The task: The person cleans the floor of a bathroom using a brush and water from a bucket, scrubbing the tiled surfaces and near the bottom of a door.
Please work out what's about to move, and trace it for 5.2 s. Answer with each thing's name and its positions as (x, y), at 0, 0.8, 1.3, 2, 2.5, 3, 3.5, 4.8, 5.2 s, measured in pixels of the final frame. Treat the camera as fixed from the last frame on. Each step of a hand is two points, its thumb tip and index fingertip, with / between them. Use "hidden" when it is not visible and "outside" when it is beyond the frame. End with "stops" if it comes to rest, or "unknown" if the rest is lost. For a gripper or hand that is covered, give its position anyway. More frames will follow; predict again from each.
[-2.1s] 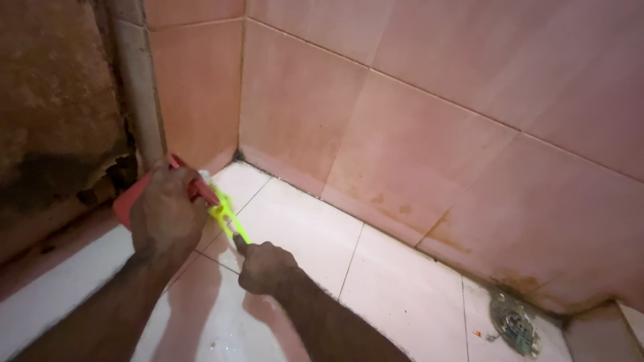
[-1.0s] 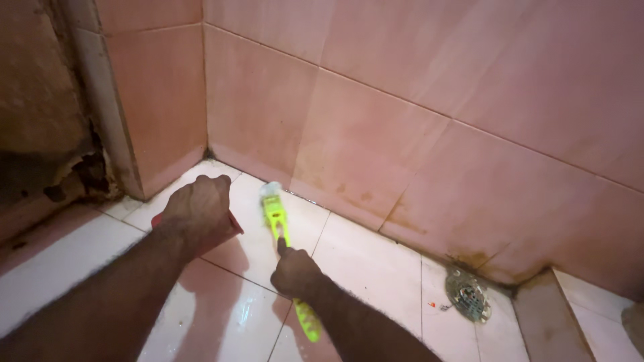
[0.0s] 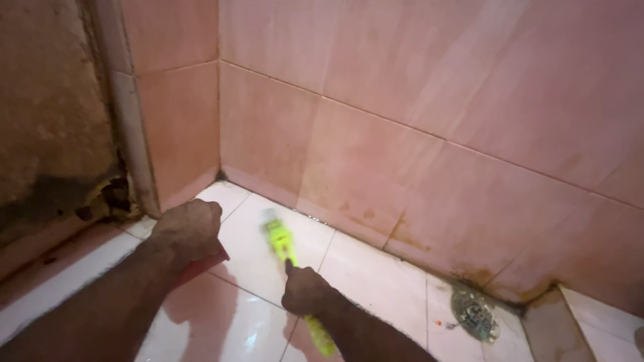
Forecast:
neon yellow scrub brush: (287, 255) (279, 254) (256, 267) (278, 253) (284, 251) (268, 258) (308, 250) (269, 267) (298, 255)
red plastic mug: (199, 257) (199, 258) (201, 258) (212, 250) (224, 250) (216, 247) (212, 254) (211, 263) (222, 266)
left hand: (218, 246)/(210, 224) (217, 240)/(212, 221) (220, 239)/(213, 222) (228, 237)/(217, 220) (247, 236)/(224, 220) (228, 224)/(217, 222) (226, 237)/(214, 229) (217, 268)/(215, 229) (224, 269)/(221, 236)
right hand: (288, 295)/(285, 262) (282, 285)/(286, 258) (297, 302)/(276, 270) (310, 295)/(292, 261) (293, 288)/(289, 262) (300, 297)/(279, 267) (311, 290)/(307, 263) (302, 299)/(285, 271) (321, 296)/(308, 264)

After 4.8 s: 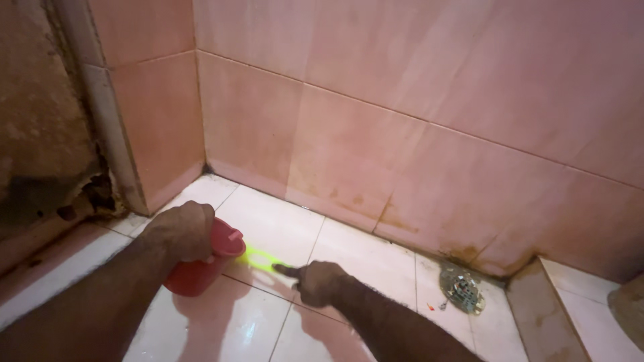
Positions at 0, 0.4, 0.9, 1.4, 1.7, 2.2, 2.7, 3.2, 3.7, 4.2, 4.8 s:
neon yellow scrub brush: (263, 261) (292, 248) (321, 247) (282, 256) (297, 247) (283, 253) (314, 247) (277, 263) (288, 240) (242, 257) (241, 234)
red plastic mug: (204, 259) (215, 262) (235, 260) (229, 260) (224, 264) (222, 264) (220, 263) (212, 262) (196, 272) (145, 284) (115, 300)
left hand: (210, 264)/(207, 227) (217, 265)/(213, 233) (233, 264)/(231, 233) (230, 264)/(228, 232) (231, 264)/(230, 232) (226, 264)/(226, 231) (219, 267)/(220, 229) (214, 264)/(216, 229) (201, 266)/(199, 234) (150, 279)/(137, 252) (116, 295)/(105, 261)
right hand: (297, 290)/(280, 265) (316, 287)/(302, 257) (322, 288)/(323, 257) (318, 286)/(302, 257) (313, 283)/(310, 255) (312, 291)/(296, 263) (315, 287)/(314, 265) (327, 297)/(301, 267) (290, 281)/(286, 255) (274, 296)/(259, 261) (242, 284)/(240, 252)

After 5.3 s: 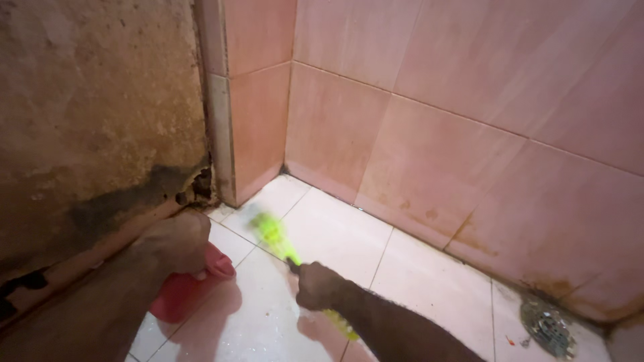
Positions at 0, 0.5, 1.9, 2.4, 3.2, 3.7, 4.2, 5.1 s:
neon yellow scrub brush: (283, 248) (301, 237) (300, 209) (317, 223) (351, 227) (375, 250) (377, 250) (389, 269)
red plastic mug: (192, 283) (203, 285) (233, 242) (263, 243) (312, 239) (319, 241) (328, 251) (367, 280)
left hand: (199, 279)/(194, 247) (212, 280)/(203, 246) (233, 239)/(218, 232) (271, 242)/(251, 224) (332, 233)/(304, 230) (339, 232)/(308, 226) (337, 246)/(321, 235) (371, 304)/(356, 298)
right hand: (309, 288)/(298, 256) (309, 278)/(303, 254) (315, 251)/(318, 239) (328, 261)/(334, 257) (368, 260)/(371, 251) (397, 282)/(406, 294) (388, 279)/(404, 291) (399, 322)/(407, 341)

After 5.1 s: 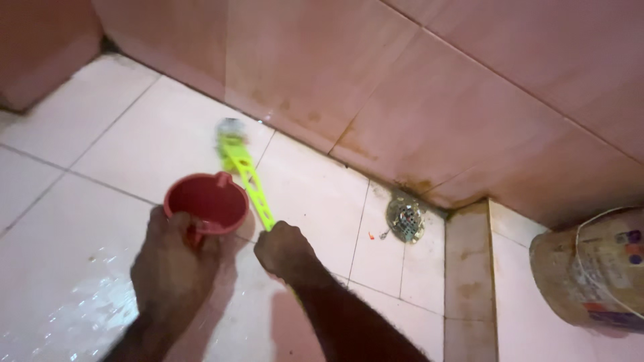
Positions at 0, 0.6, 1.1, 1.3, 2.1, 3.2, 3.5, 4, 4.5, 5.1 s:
neon yellow scrub brush: (252, 183) (283, 240) (340, 243) (373, 260) (458, 199) outside outside outside (222, 261) (148, 317)
red plastic mug: (206, 208) (239, 280) (304, 355) outside (462, 253) outside outside outside outside outside
left hand: (210, 235)/(193, 229) (251, 309)/(220, 315) outside outside (501, 281)/(464, 293) outside outside outside outside outside
right hand: (259, 237)/(270, 252) (309, 297)/(322, 303) (381, 314)/(391, 308) (417, 331)/(428, 330) (501, 246)/(490, 233) outside (259, 349)/(201, 331) (252, 349)/(214, 323) (249, 304)/(236, 258) (227, 302)/(178, 284)

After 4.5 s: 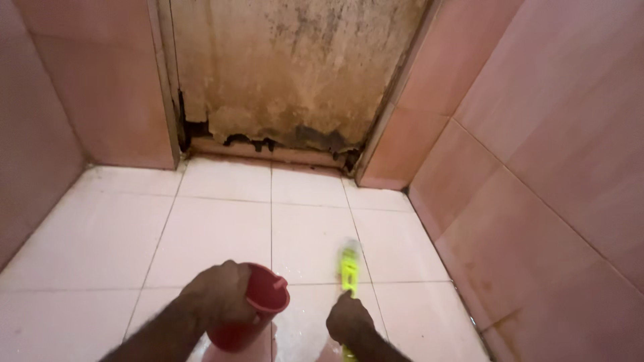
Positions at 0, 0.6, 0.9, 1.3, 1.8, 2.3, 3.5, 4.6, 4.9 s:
neon yellow scrub brush: (349, 281) (305, 263) (296, 263) (280, 267) (267, 273) (245, 278) (196, 274) (179, 271) (167, 280)
red plastic mug: (252, 307) (277, 272) (267, 268) (235, 270) (185, 280) (213, 238) (271, 259) (258, 266) (246, 267)
left hand: (263, 314)/(244, 278) (292, 269)/(263, 265) (283, 273)/(254, 261) (254, 275)/(222, 254) (187, 292)/(165, 262) (228, 243)/(191, 247) (149, 314)/(144, 310) (149, 321)/(157, 304) (128, 324)/(130, 312)
right hand: (335, 315)/(353, 292) (328, 302)/(324, 269) (326, 310)/(316, 273) (299, 318)/(297, 276) (298, 327)/(285, 288) (224, 280)/(253, 250) (265, 264)/(305, 243) (248, 250)/(258, 248) (232, 254)/(246, 253)

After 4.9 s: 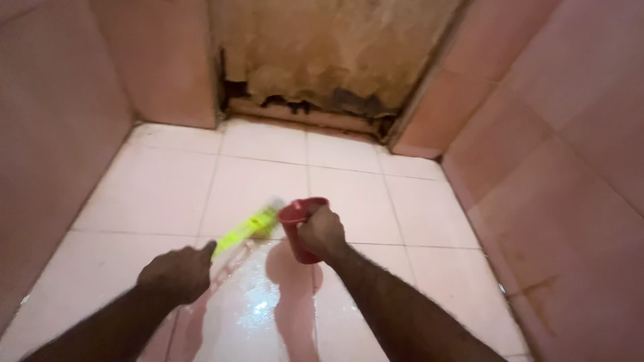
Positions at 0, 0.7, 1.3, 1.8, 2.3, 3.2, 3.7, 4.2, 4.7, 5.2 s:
neon yellow scrub brush: (231, 239) (165, 226) (183, 239) (164, 220) (159, 212) (85, 270) (63, 273) (64, 245) (106, 236) (161, 227)
red plastic mug: (304, 230) (258, 232) (259, 245) (264, 250) (236, 255) (135, 295) (150, 293) (125, 265) (128, 291) (164, 284)
left hand: (203, 274)/(202, 265) (155, 258)/(147, 255) (160, 272)/(149, 254) (155, 258)/(144, 244) (152, 252)/(142, 251) (53, 315)/(48, 310) (42, 322)/(42, 317) (57, 277)/(55, 280) (90, 279)/(95, 279) (143, 260)/(146, 252)
right hand: (293, 218)/(302, 218) (255, 223)/(262, 216) (242, 234)/(258, 231) (259, 240)/(268, 243) (248, 245)/(237, 241) (138, 275)/(138, 267) (156, 279)/(141, 272) (108, 257)/(120, 250) (130, 270)/(128, 267) (170, 265)/(166, 259)

